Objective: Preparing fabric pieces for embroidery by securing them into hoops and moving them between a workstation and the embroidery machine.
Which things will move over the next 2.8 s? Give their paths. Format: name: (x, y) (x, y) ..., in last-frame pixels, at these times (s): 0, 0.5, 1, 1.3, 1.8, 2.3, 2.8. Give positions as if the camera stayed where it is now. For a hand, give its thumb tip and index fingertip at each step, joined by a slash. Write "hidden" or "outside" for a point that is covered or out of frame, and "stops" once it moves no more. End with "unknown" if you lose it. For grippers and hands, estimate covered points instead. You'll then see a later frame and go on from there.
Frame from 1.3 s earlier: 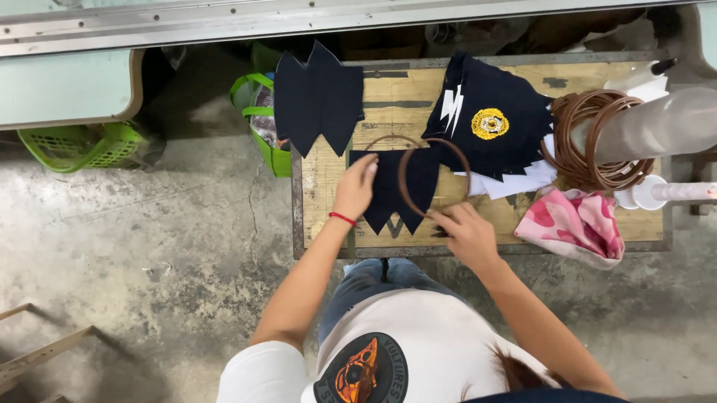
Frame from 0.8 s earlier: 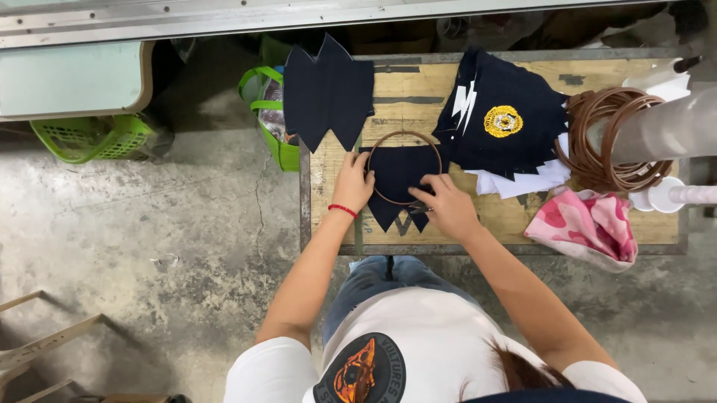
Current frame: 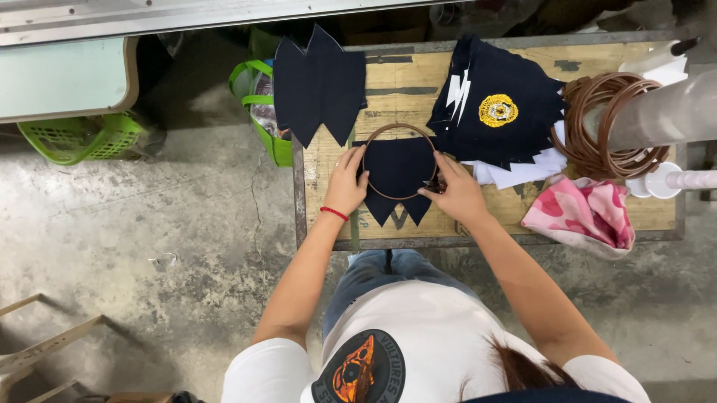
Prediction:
small dark thread snips: (430, 186) (429, 186) (423, 184) (422, 176) (414, 176) (414, 176) (485, 209)
left hand: (367, 172)/(366, 146) (383, 195)/(365, 149) (383, 200)/(367, 149) (380, 197)/(364, 149) (379, 197)/(363, 151) (378, 196)/(360, 145) (365, 178)/(349, 177)
right hand: (421, 192)/(434, 152) (418, 198)/(433, 154) (417, 199)/(432, 156) (418, 198)/(432, 156) (419, 198)/(434, 156) (416, 199)/(432, 158) (470, 209)/(475, 206)

